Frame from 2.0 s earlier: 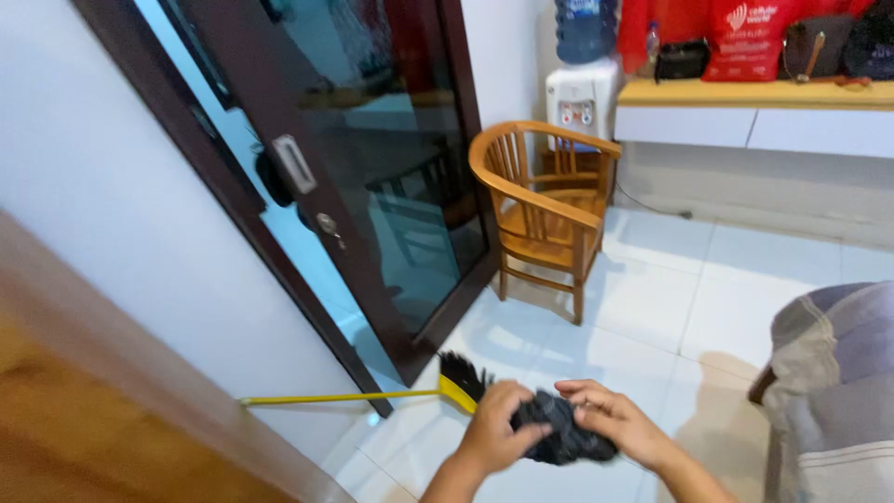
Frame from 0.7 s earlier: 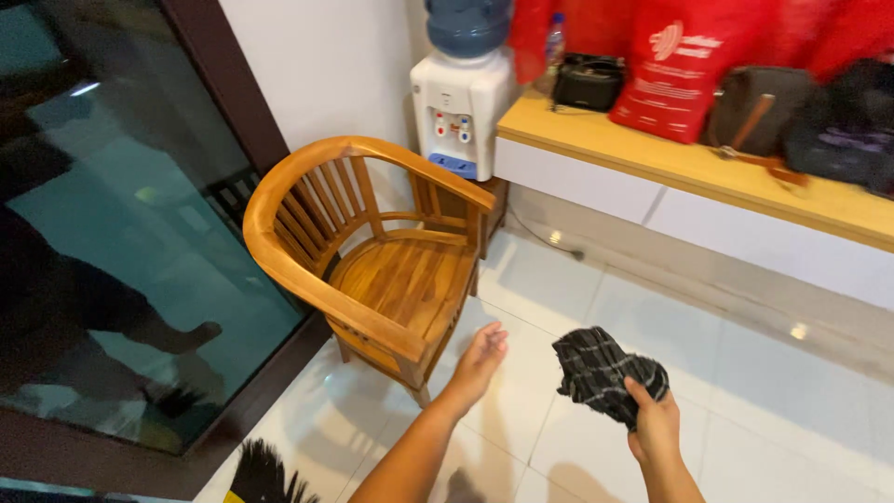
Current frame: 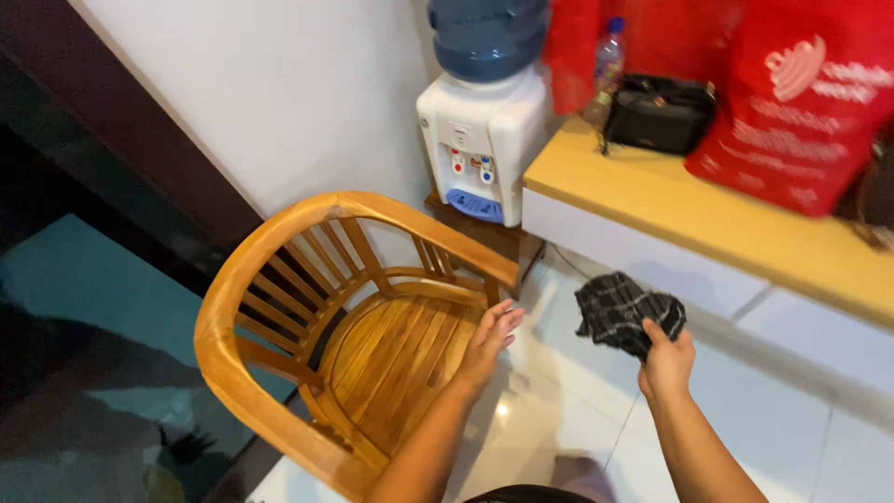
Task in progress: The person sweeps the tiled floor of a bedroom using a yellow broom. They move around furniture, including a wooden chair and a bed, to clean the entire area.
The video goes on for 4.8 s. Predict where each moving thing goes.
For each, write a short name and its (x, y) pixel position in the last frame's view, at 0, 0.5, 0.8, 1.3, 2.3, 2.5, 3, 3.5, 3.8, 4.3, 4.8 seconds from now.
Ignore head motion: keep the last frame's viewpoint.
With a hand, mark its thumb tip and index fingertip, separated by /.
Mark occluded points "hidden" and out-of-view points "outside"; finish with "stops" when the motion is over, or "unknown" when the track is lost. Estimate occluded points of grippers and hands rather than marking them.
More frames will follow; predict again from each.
black plaid cloth: (627, 313) (595, 182) hidden hidden hidden hidden hidden hidden hidden hidden hidden
left hand: (502, 320)/(508, 305) (394, 348)/(388, 331) outside outside outside outside outside outside outside unknown
right hand: (648, 321)/(658, 310) (521, 230)/(540, 212) (360, 418)/(351, 415) outside outside outside outside outside outside unknown

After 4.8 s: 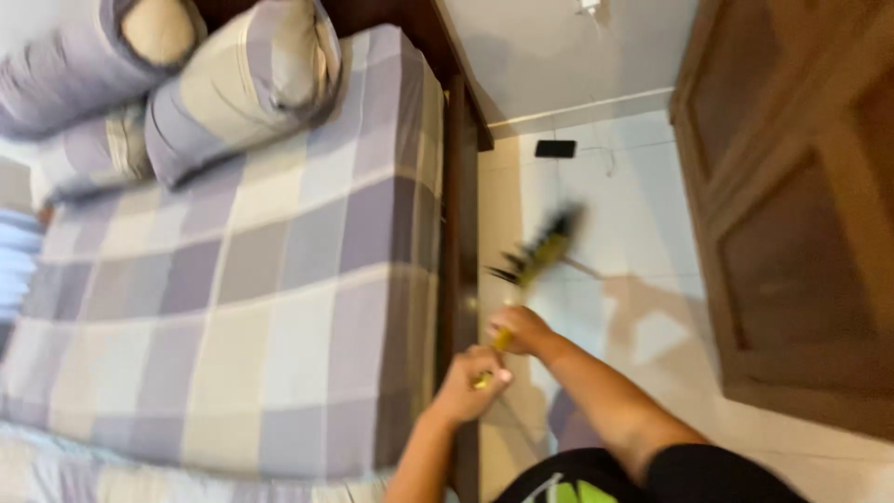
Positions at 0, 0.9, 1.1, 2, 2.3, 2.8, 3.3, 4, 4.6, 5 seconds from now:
yellow broom with black bristles: (520, 293) (580, 227) (550, 179) (613, 185) (656, 264) (650, 152) (637, 323) (593, 404) (548, 418) (531, 423)
left hand: (511, 375)/(495, 381) (478, 85)/(479, 115) outside/(415, 43) (570, 89)/(557, 85) (637, 225)/(626, 216) (592, 79)/(581, 74) (611, 150)/(595, 138) (552, 296)/(561, 272) (476, 338)/(497, 323) (435, 344)/(465, 327)
right hand: (492, 334)/(499, 332) (504, 171)/(512, 169) (461, 127)/(467, 122) (547, 142)/(555, 125) (612, 235)/(619, 233) (599, 99)/(602, 97) (623, 220)/(632, 221) (586, 329)/(593, 330) (546, 359)/(547, 368) (527, 352)/(539, 370)

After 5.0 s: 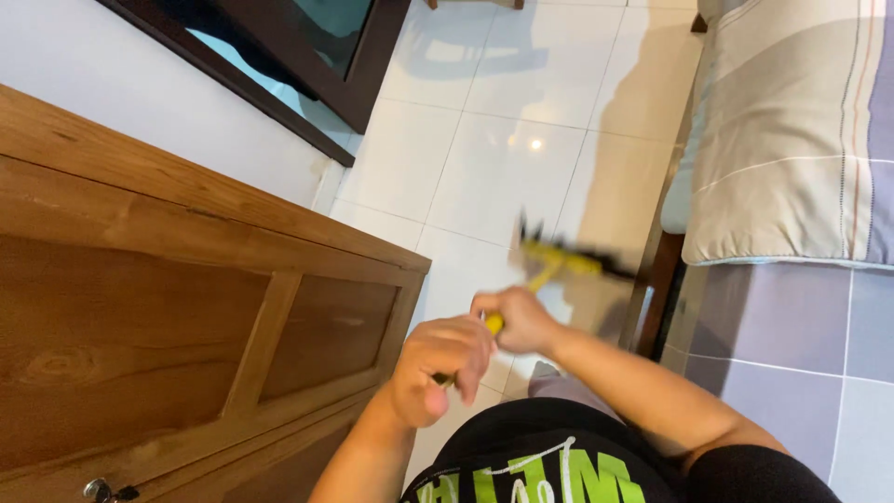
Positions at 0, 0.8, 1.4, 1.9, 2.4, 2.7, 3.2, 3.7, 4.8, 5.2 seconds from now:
yellow broom with black bristles: (541, 279) (450, 222) (448, 166) (366, 134) (347, 32) (341, 84) (299, 50) (397, 25) (288, 55) outside
left hand: (443, 385)/(456, 391) (417, 350)/(394, 354) (391, 256)/(384, 275) (394, 165)/(378, 174) (314, 31)/(311, 62) (371, 69)/(369, 94) (346, 52)/(335, 71) (323, 23)/(342, 57) outside/(343, 27) outside/(291, 23)
right hand: (484, 342)/(478, 322) (408, 290)/(414, 283) (408, 233)/(421, 232) (373, 193)/(378, 192) (348, 127)/(346, 124) (368, 144)/(371, 139) (327, 111)/(333, 110) (369, 103)/(372, 99) (335, 103)/(335, 107) (342, 69)/(345, 60)

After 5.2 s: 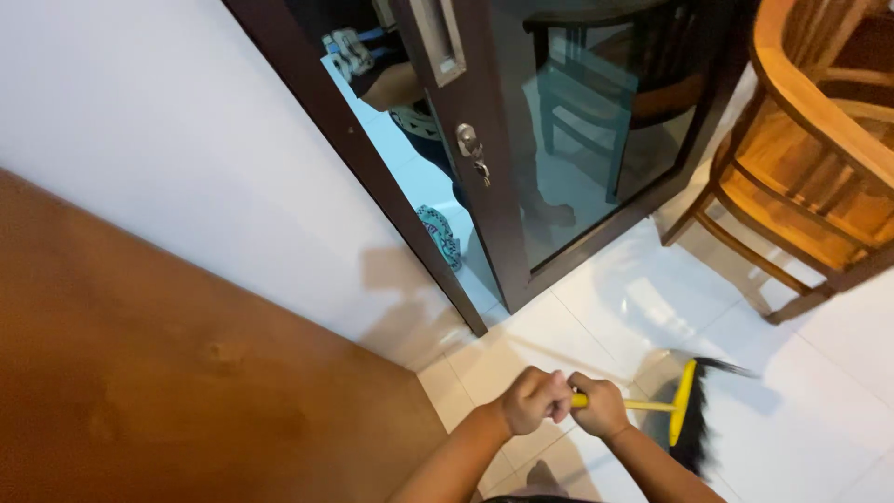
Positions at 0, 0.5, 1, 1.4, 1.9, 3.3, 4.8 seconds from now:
yellow broom with black bristles: (643, 405) (593, 308) (648, 230) (750, 300) (716, 230) (710, 245) (646, 461)
left hand: (562, 373)/(552, 420) (612, 325)/(596, 354) (705, 285)/(664, 297) (711, 268)/(682, 289) (747, 278)/(704, 281) (716, 266)/(682, 252) (704, 324)/(649, 329)
right hand: (559, 402)/(568, 392) (563, 351)/(554, 350) (595, 280)/(607, 287) (642, 307)/(658, 303) (672, 271)/(678, 273) (666, 286)/(669, 291) (620, 363)/(623, 372)

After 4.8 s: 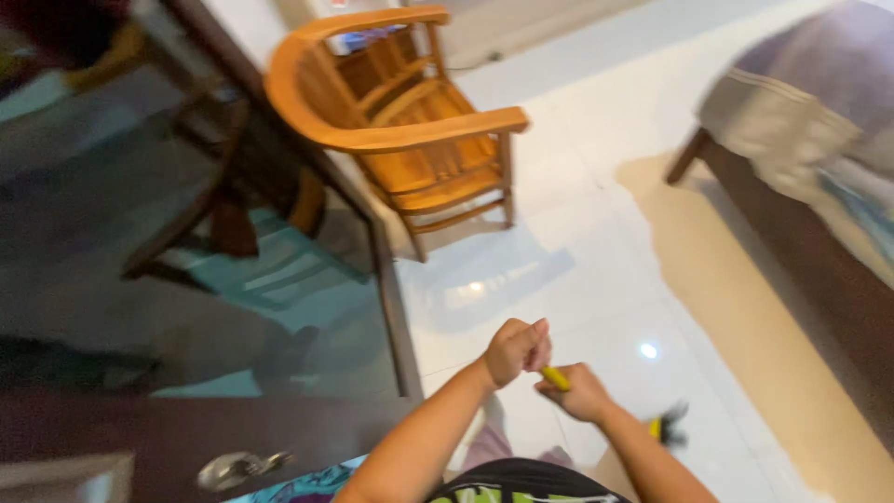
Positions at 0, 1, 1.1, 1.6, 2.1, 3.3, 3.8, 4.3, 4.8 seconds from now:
yellow broom with black bristles: (645, 426) (768, 502) (754, 421) outside outside outside outside outside (834, 206)
left hand: (540, 321)/(529, 365) (691, 427)/(652, 434) (740, 481)/(694, 467) (804, 390)/(767, 396) outside outside outside/(879, 244) outside outside
right hand: (539, 389)/(546, 388) (640, 418)/(644, 418) (649, 414)/(653, 412) (760, 416)/(768, 422) (784, 322)/(791, 327) (795, 241)/(795, 232) (815, 273)/(820, 270) (821, 223)/(813, 214) (771, 255)/(775, 255)

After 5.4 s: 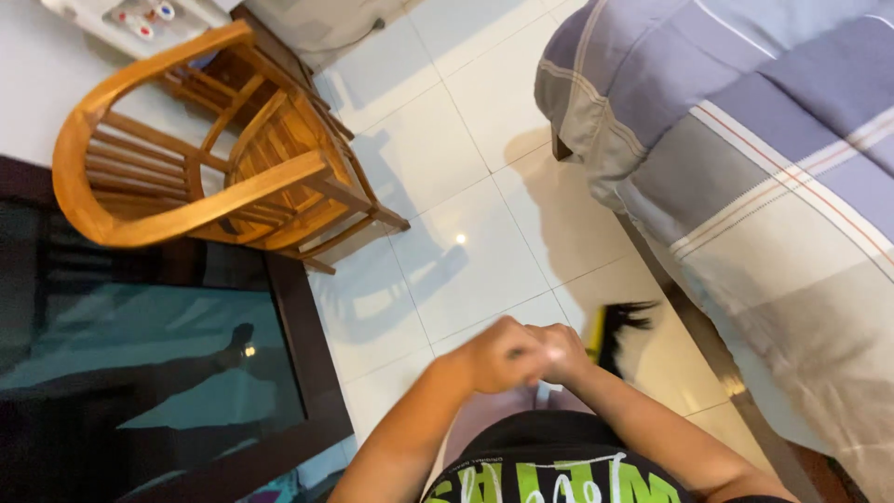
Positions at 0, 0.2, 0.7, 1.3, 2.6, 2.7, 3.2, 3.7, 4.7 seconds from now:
yellow broom with black bristles: (595, 344) (525, 272) (507, 257) (391, 98) (449, 181) (472, 171) (393, 260) (440, 196) (426, 174)
left hand: (546, 360)/(530, 381) (559, 358)/(533, 370) (434, 261)/(433, 282) (334, 171)/(357, 195) (475, 188)/(488, 217) (468, 211)/(492, 234) (454, 228)/(463, 268) (421, 272)/(448, 292) (383, 254)/(416, 277)
right hand: (519, 359)/(522, 343) (508, 319)/(510, 316) (454, 286)/(455, 269) (383, 208)/(368, 192) (476, 255)/(471, 252) (488, 247)/(483, 242) (465, 321)/(454, 321) (458, 284)/(459, 279) (437, 271)/(430, 270)

